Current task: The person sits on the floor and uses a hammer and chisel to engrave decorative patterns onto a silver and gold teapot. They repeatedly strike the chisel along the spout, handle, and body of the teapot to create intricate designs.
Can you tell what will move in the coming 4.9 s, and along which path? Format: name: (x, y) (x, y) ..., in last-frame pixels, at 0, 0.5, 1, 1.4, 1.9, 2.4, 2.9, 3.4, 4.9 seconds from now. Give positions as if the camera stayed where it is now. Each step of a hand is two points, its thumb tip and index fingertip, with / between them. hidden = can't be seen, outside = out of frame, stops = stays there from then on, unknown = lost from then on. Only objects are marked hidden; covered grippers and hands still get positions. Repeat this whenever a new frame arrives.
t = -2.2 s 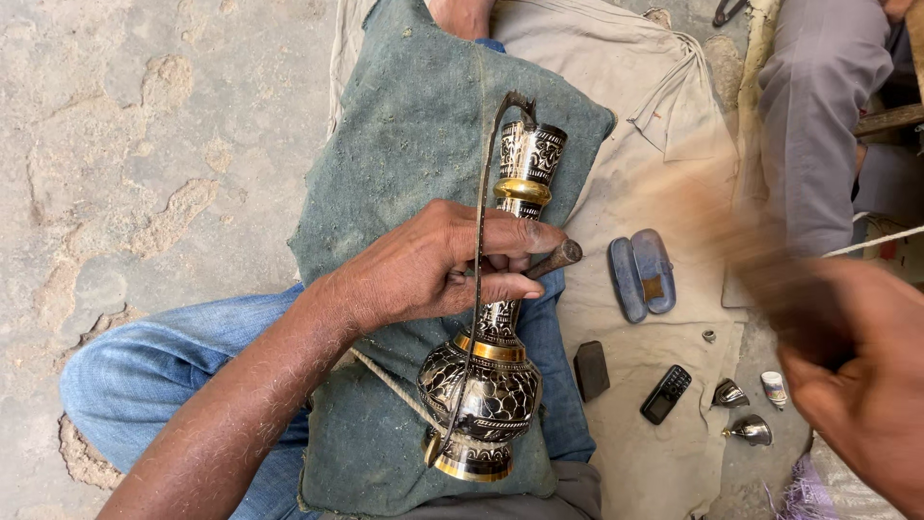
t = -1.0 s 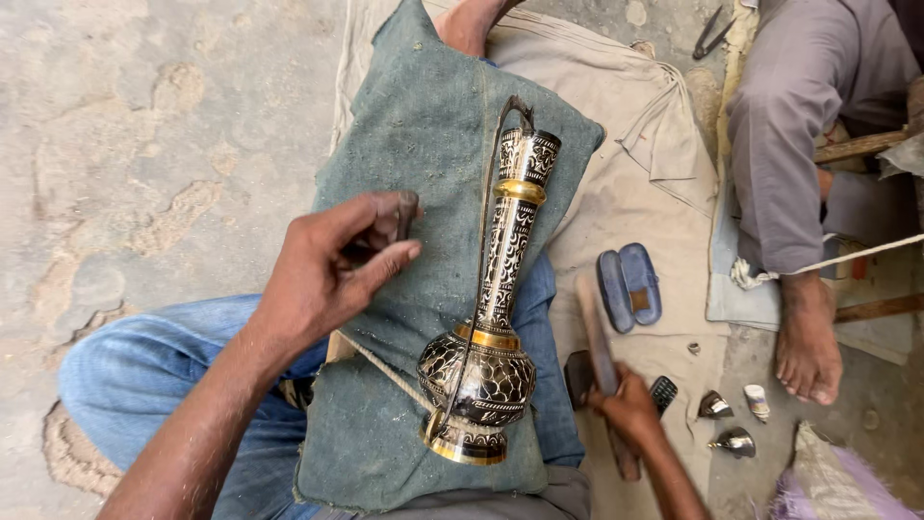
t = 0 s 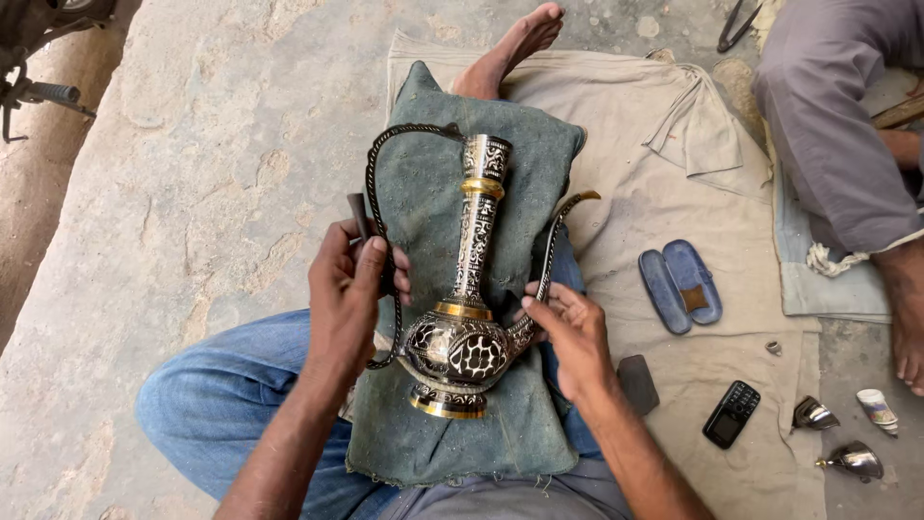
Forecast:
engraved silver and gold teapot: (463, 313) (517, 344) (515, 294) (514, 294) (541, 295) (525, 327) (508, 322) stops
small metal chisel: (361, 222) (494, 228) (448, 246) (457, 233) (529, 285) (508, 232) (540, 228) (570, 242) (558, 247)
wooden mallet stick: hidden hidden hidden hidden hidden hidden (781, 239) (702, 255) (692, 308)
left hand: (379, 241)/(386, 237) (498, 237)/(507, 214) (460, 266)/(467, 255) (468, 258)/(475, 250) (515, 299)/(519, 273) (517, 258)/(523, 235) (533, 267)/(545, 220) (541, 269)/(553, 240) (531, 276)/(550, 246)
right hand: (531, 304)/(536, 285) (481, 407)/(507, 362) (543, 310)/(532, 275) (719, 374)/(724, 348) (590, 363)/(594, 347) (606, 376)/(619, 354) (736, 318)/(752, 289) (760, 296)/(744, 253) (762, 331)/(766, 293)

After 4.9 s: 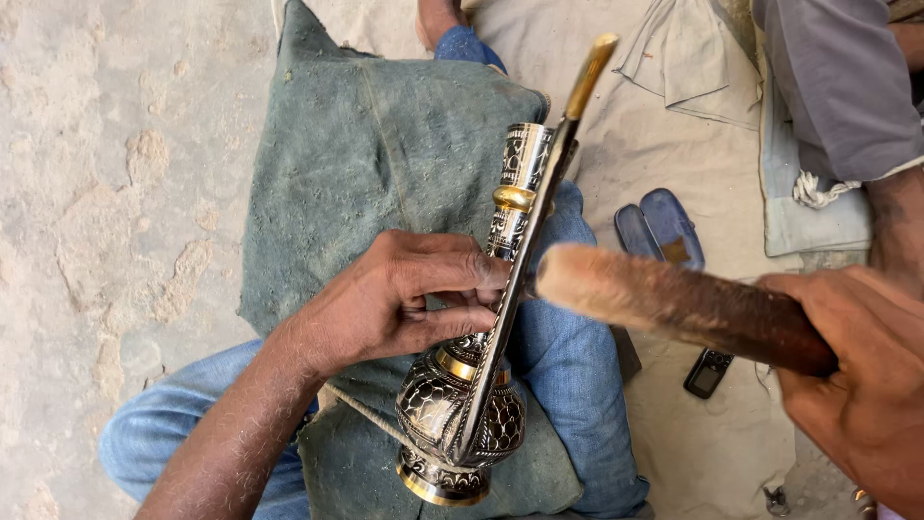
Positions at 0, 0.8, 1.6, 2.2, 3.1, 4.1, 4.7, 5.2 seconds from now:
engraved silver and gold teapot: (472, 367) (471, 367) (474, 363) (502, 355) (502, 356) (493, 359) (495, 361) (508, 357)
small metal chisel: (525, 285) (518, 304) (548, 303) (587, 289) (590, 305) (580, 302) (582, 305) (610, 282)
wooden mallet stick: (686, 306) (884, 372) outside outside outside outside outside outside
left hand: (496, 328)/(516, 283) (491, 334)/(510, 303) (521, 334)/(539, 294) (557, 326)/(606, 276) (555, 342)/(620, 287) (552, 340)/(609, 282) (552, 340)/(602, 287) (584, 325)/(639, 266)
right hand: (768, 334)/(775, 291) (781, 361)/(805, 336) (782, 378)/(812, 360) (903, 386)/outside outside outside outside (885, 387)/outside

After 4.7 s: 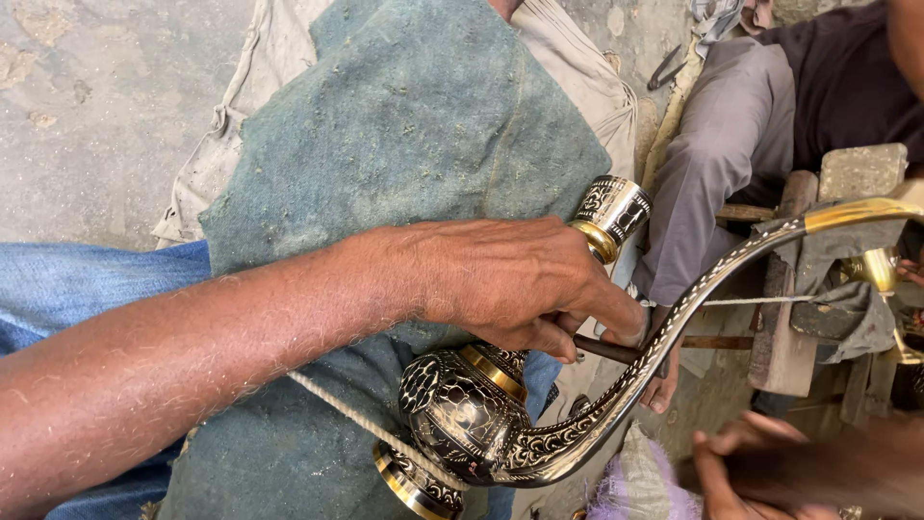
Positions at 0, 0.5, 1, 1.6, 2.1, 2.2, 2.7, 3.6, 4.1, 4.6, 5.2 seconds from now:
small metal chisel: (606, 348) (624, 335) (620, 329) (622, 318) (583, 253) (585, 257) (594, 280) (585, 266) stops
wooden mallet stick: (823, 469) (776, 411) (802, 453) (792, 371) (758, 259) (762, 226) (673, 238) (663, 191) (834, 98) (863, 103) (853, 91)
left hand: (563, 370)/(630, 339) (588, 363)/(651, 330) (585, 358)/(648, 323) (573, 341)/(611, 302) (562, 306)/(579, 250) (567, 308)/(589, 252) (568, 316)/(591, 272) (564, 314)/(581, 262) (566, 309)/(584, 254) stops
right hand: (706, 452)/(740, 419) (685, 447)/(716, 426) (721, 428)/(753, 418) (688, 423)/(714, 394) (726, 363)/(734, 336) (739, 334)/(748, 309) (777, 232)/(754, 207) (738, 191)/(721, 188) (758, 210)/(762, 193) (858, 166)/(808, 174) (814, 174)/(806, 170)

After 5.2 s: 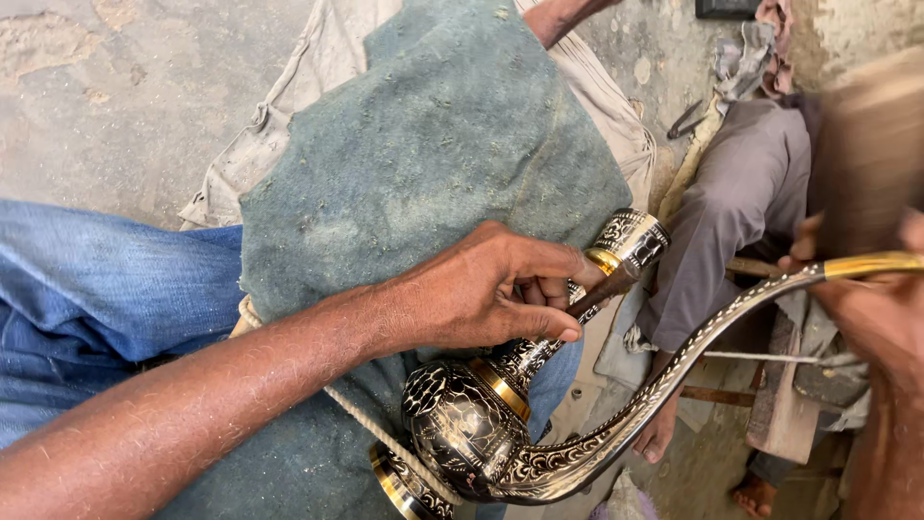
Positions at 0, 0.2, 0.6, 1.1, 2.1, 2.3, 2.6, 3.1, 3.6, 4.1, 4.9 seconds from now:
engraved silver and gold teapot: (497, 387) (495, 387) (483, 386) (477, 382) (465, 386) (459, 383) (463, 388) (461, 389) (466, 391) (467, 392) (456, 388)
small metal chisel: (599, 293) (597, 295) (467, 204) (538, 288) (511, 277) (507, 275) (508, 278) (504, 277) (511, 279) (512, 279) (501, 275)
wooden mallet stick: (869, 159) (731, 222) (704, 317) (696, 394) (560, 166) (582, 128) (569, 162) (615, 134) (627, 142) (568, 178) (551, 189)
left hand: (572, 336)/(601, 287) (568, 331)/(594, 288) (471, 258)/(480, 220) (522, 333)/(524, 306) (508, 330)/(511, 275) (504, 324)/(492, 285) (501, 327)/(509, 268) (499, 327)/(503, 276) (505, 331)/(513, 267) (507, 332)/(513, 272) (497, 330)/(495, 287)
right hand: (826, 234)/(819, 229) (802, 247)/(800, 245) (639, 343)/(655, 329) (637, 412)/(666, 374) (652, 275)/(637, 223) (664, 248)/(647, 214) (648, 265)/(639, 228) (660, 263)/(642, 217) (651, 249)/(644, 207) (654, 262)/(645, 217) (657, 271)/(637, 218)

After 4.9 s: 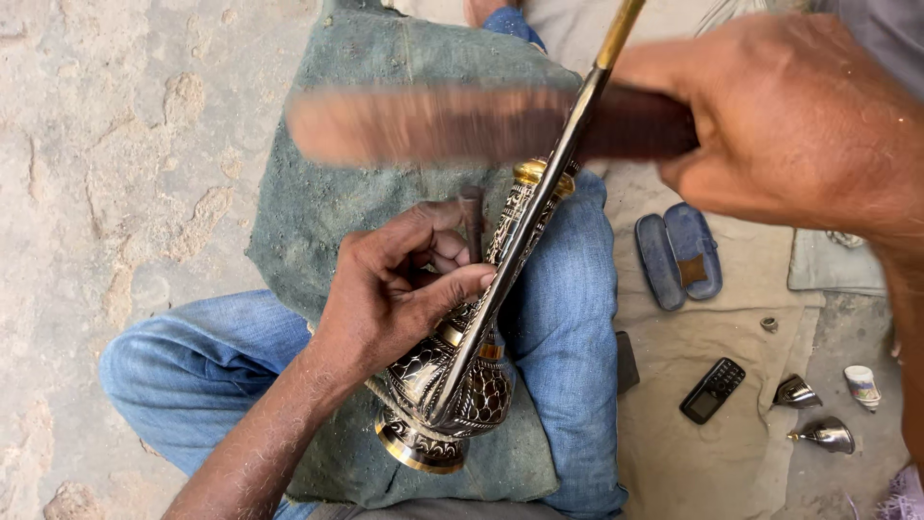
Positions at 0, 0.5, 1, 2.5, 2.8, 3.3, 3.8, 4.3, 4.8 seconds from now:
small metal chisel: (472, 228) (477, 232) (467, 258) (542, 273) (547, 269) (537, 269) (539, 270) (535, 274) (529, 277)
wooden mallet stick: (491, 124) (502, 151) (514, 136) (809, 340) (733, 326) (706, 331) (838, 323) (704, 353) (686, 351)
left hand: (487, 281)/(474, 242) (487, 280)/(483, 228) (471, 291)/(462, 246) (514, 304)/(549, 269) (515, 298)/(551, 256) (516, 299)/(545, 259) (510, 295)/(548, 257) (508, 297)/(549, 263) (506, 295)/(532, 275)
right hand: (674, 142)/(609, 97) (681, 139)/(598, 93) (694, 156)/(642, 110) (689, 422)/(721, 372) (710, 402)/(754, 352) (730, 413)/(753, 359) (732, 420)/(752, 362) (727, 416)/(756, 368) (689, 419)/(731, 371)

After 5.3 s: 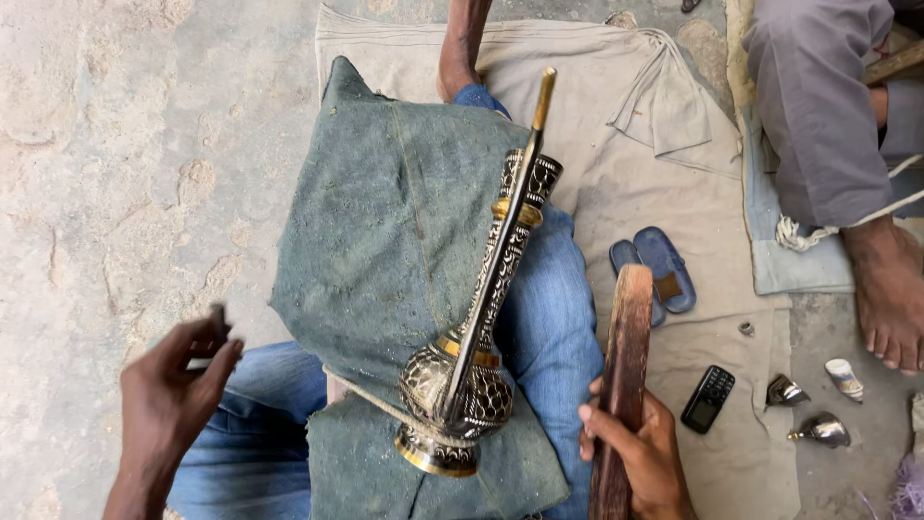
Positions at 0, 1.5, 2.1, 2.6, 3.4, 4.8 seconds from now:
small metal chisel: (215, 325) (258, 297) (478, 206) (519, 228) (524, 262) (521, 266)
wooden mallet stick: (622, 390) (612, 385) (618, 383) (687, 343) (737, 261) (787, 253)
left hand: (238, 345)/(226, 323) (266, 315)/(269, 279) (466, 258)/(476, 226) (489, 282)/(509, 239) (500, 292)/(510, 263) (494, 293)/(500, 272)
right hand: (584, 414)/(591, 390) (575, 403)/(585, 381) (581, 414)/(588, 391) (672, 411)/(672, 343) (775, 330)/(775, 271) (763, 346)/(760, 296)

